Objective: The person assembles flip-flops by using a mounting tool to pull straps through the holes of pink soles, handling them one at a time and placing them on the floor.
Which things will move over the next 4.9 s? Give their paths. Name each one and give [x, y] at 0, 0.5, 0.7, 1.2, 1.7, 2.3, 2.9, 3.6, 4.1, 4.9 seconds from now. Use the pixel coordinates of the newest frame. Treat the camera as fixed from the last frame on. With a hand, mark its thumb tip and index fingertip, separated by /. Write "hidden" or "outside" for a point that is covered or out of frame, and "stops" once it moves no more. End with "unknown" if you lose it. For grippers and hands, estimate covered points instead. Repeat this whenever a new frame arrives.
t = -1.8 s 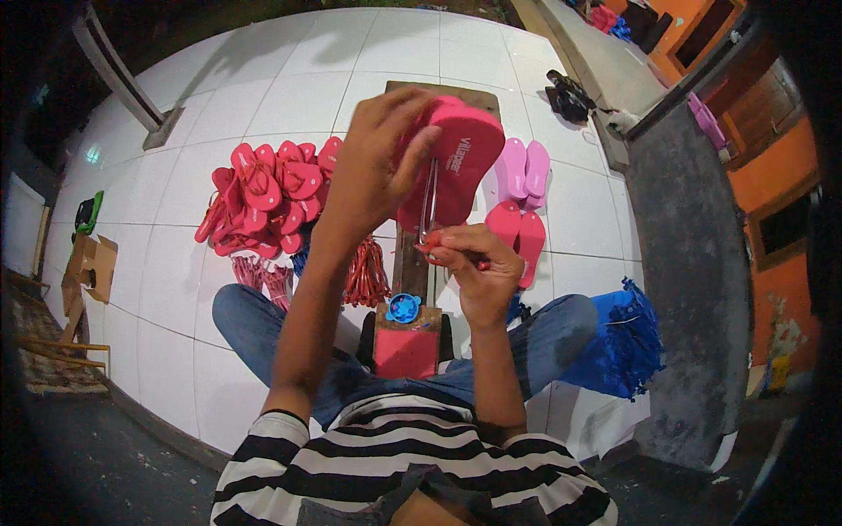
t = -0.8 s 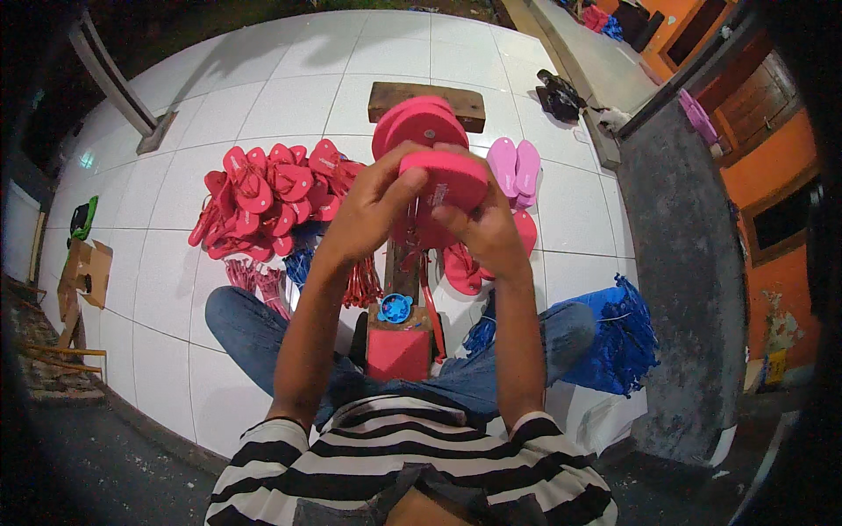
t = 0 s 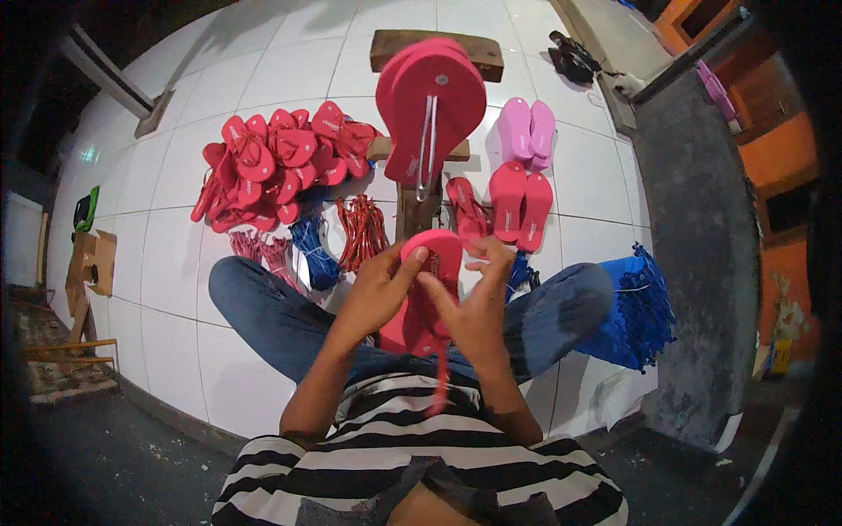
pink flip-flop sole: [428, 289] [403, 294] [405, 261] [393, 241] [401, 218] [413, 115] [413, 115] [413, 115] [414, 114] [411, 133]
red flip-flop strap: [439, 368] [422, 373] [427, 339] hidden hidden [400, 225] [399, 245] [485, 242] [433, 199] [429, 188]
left hand: [422, 254]/[421, 252] [396, 246]/[387, 233] [400, 260]/[392, 234] [404, 272]/[367, 240] [433, 219]/[382, 174] [373, 180]/[361, 160] [358, 213]/[353, 182] [455, 262]/[468, 243] [384, 100]/[364, 75] [409, 115]/[398, 99]
right hand: [430, 278]/[461, 250] [408, 322]/[416, 318] [431, 297]/[435, 278] [436, 243]/[447, 219] [440, 240]/[454, 225] [389, 228]/[405, 213] [385, 270]/[378, 275] [489, 246]/[497, 230] [442, 202]/[427, 220] [458, 157]/[450, 129]

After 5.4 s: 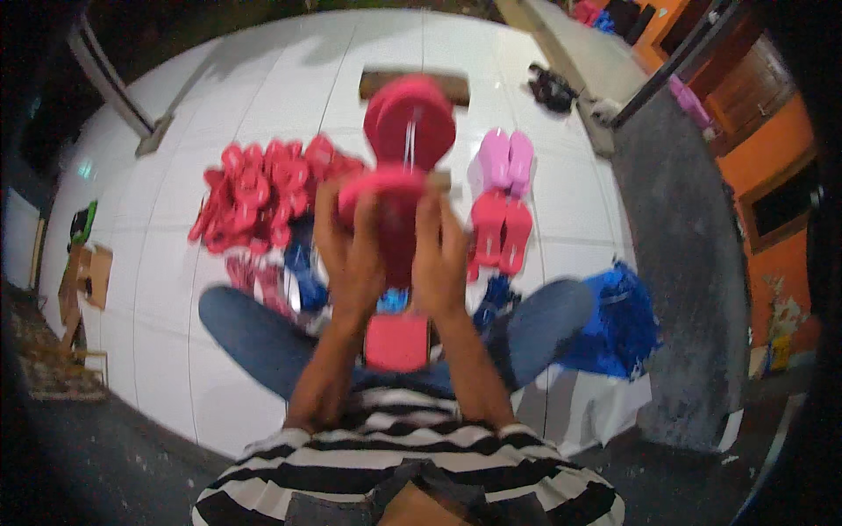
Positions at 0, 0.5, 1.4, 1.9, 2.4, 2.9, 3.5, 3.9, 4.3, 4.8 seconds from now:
pink flip-flop sole: [392, 210] [372, 245] [369, 313] [367, 310] [360, 287] [321, 252] [371, 271] [344, 275] [281, 188] [275, 167]
pink flip-flop with red strap: [446, 232] [446, 232] [446, 232] [448, 240] [438, 244] [432, 263] [358, 268] [325, 252] [262, 161] [261, 152]
red flip-flop strap: hidden hidden hidden [373, 297] [361, 267] [333, 241] [375, 249] hidden hidden hidden
left hand: [362, 193]/[357, 185] [369, 252]/[344, 233] [371, 307]/[350, 296] [348, 351]/[344, 330] [364, 334]/[355, 307] [323, 270]/[319, 263] [349, 293]/[351, 284] [342, 300]/[342, 294] [286, 202]/[276, 192] [291, 228]/[298, 227]
right hand: [419, 202]/[406, 184] [415, 241]/[385, 232] [393, 316]/[388, 287] [441, 277]/[469, 260] [426, 281]/[453, 253] [419, 321]/[463, 286] [385, 340]/[409, 286] [344, 317]/[372, 270] [364, 303]/[375, 277] [455, 237]/[474, 234]

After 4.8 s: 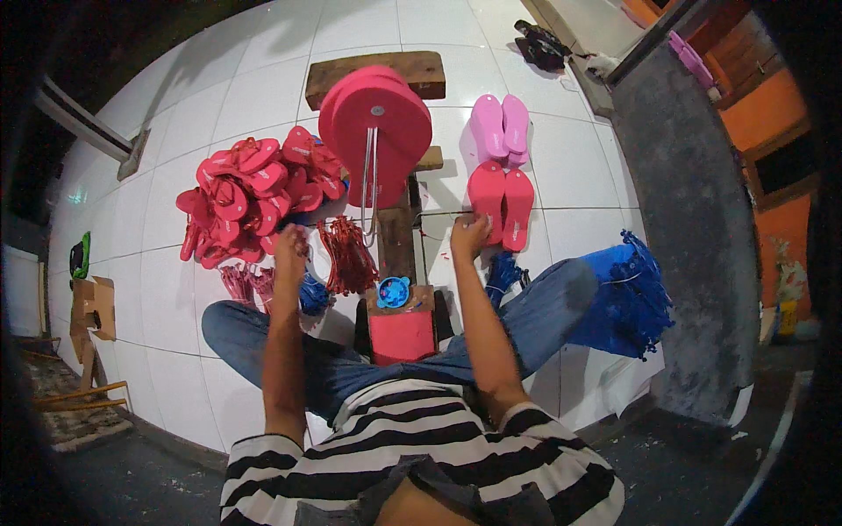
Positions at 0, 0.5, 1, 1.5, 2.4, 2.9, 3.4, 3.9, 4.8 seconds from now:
pink flip-flop sole: [487, 200] [475, 198] [377, 277] [344, 280] [460, 218] [423, 216] stops
left hand: [282, 233]/[289, 230] [394, 295]/[393, 287] [383, 271]/[373, 255] [369, 292]/[355, 270] [362, 266]/[360, 255] [391, 307]/[372, 273] [392, 309]/[381, 275] [386, 306]/[374, 272] [373, 270]/[363, 242]
right hand: [452, 219]/[471, 213] [455, 230]/[490, 225] [390, 341]/[420, 299] [403, 290]/[399, 263] [495, 189]/[500, 180] [444, 222]/[447, 222] [407, 309]/[401, 283] [401, 304]/[398, 276] [408, 232]/[382, 191]

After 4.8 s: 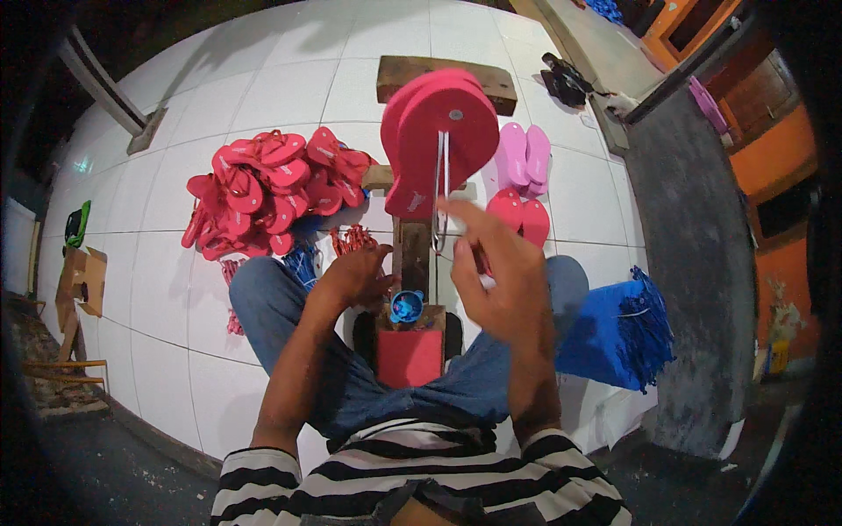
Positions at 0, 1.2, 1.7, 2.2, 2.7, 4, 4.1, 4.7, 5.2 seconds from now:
bundle of red straps: [354, 243] [354, 243] [354, 243] [354, 243] [354, 243] [354, 243] [354, 243] [349, 262] [339, 251]
left hand: [396, 283]/[388, 254] [398, 277]/[387, 251] [388, 279]/[378, 253] [393, 279]/[382, 253] [389, 280]/[378, 259] [367, 263]/[349, 249] [371, 261]/[353, 246] [361, 241]/[356, 240] [359, 299]/[354, 282]
right hand: [468, 247]/[451, 199] [411, 336]/[406, 303] [484, 290]/[446, 249] [458, 247]/[453, 186] [442, 250]/[449, 179] [434, 281]/[439, 273] [440, 291]/[442, 284] [433, 292]/[430, 289] [361, 268]/[358, 264]

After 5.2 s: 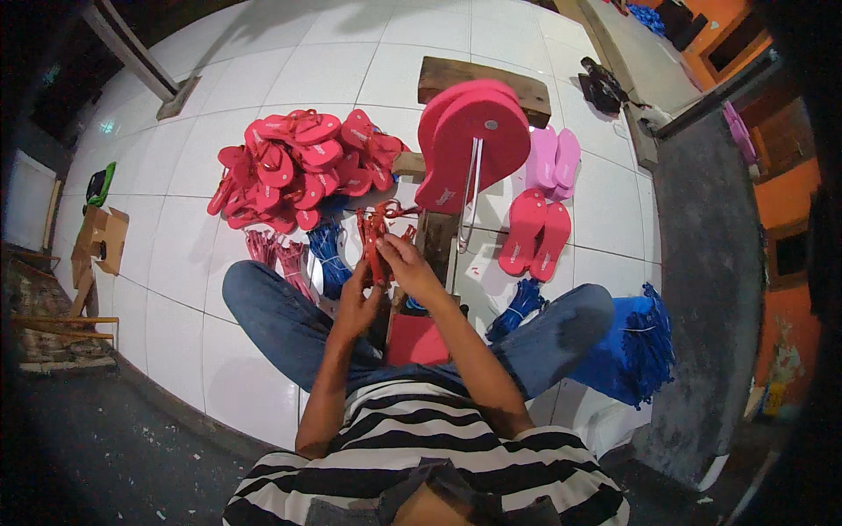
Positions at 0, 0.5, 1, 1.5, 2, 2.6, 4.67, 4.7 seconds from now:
bundle of red straps: [375, 243] [392, 252] [401, 254] [393, 223] [390, 243] [392, 286] stops
red flip-flop strap: hidden hidden [412, 278] [434, 286] [505, 336] [472, 277] [403, 256] [401, 254]
red flip-flop strap: hidden hidden hidden hidden hidden [460, 292] [420, 347] [420, 347]
left hand: [379, 280]/[376, 263] [375, 255]/[378, 227] [388, 268]/[399, 259] [420, 270]/[425, 263] [382, 218]/[382, 200] [452, 274]/[451, 263] [399, 230]/[401, 235] [396, 226]/[399, 231]
right hand: [383, 250]/[381, 246] [393, 258]/[384, 269] [419, 292]/[431, 296] [436, 299]/[446, 301] [495, 309]/[488, 312] [492, 250]/[473, 241] [444, 302]/[435, 298] [443, 301]/[434, 299]

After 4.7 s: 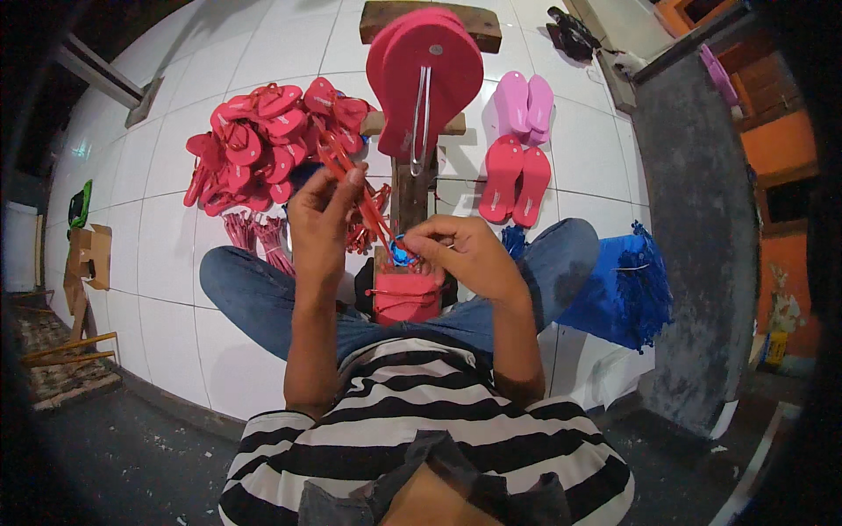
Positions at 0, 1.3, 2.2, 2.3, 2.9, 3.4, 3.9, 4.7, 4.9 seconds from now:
pink flip-flop sole: [428, 83] [428, 83] [435, 96] [434, 98] [426, 128] [417, 251] [438, 222] [439, 212] [448, 211]
red flip-flop strap: [362, 200] [442, 210] [446, 169] [446, 169] [427, 231] [415, 270] [405, 277] hidden hidden
left hand: [356, 173]/[360, 179] [445, 247]/[439, 216] [413, 94]/[413, 59] [414, 83]/[410, 56] [393, 113]/[408, 98] [411, 246]/[393, 220] [369, 242]/[342, 217] [396, 219]/[383, 188] [406, 204]/[383, 161]
right hand: [414, 246]/[406, 246] [445, 196]/[439, 181] [467, 119]/[484, 91] [459, 85]/[478, 60] [434, 117]/[444, 103] [436, 254]/[456, 235] [496, 224]/[455, 199] [445, 232]/[448, 183] [443, 216]/[467, 156]

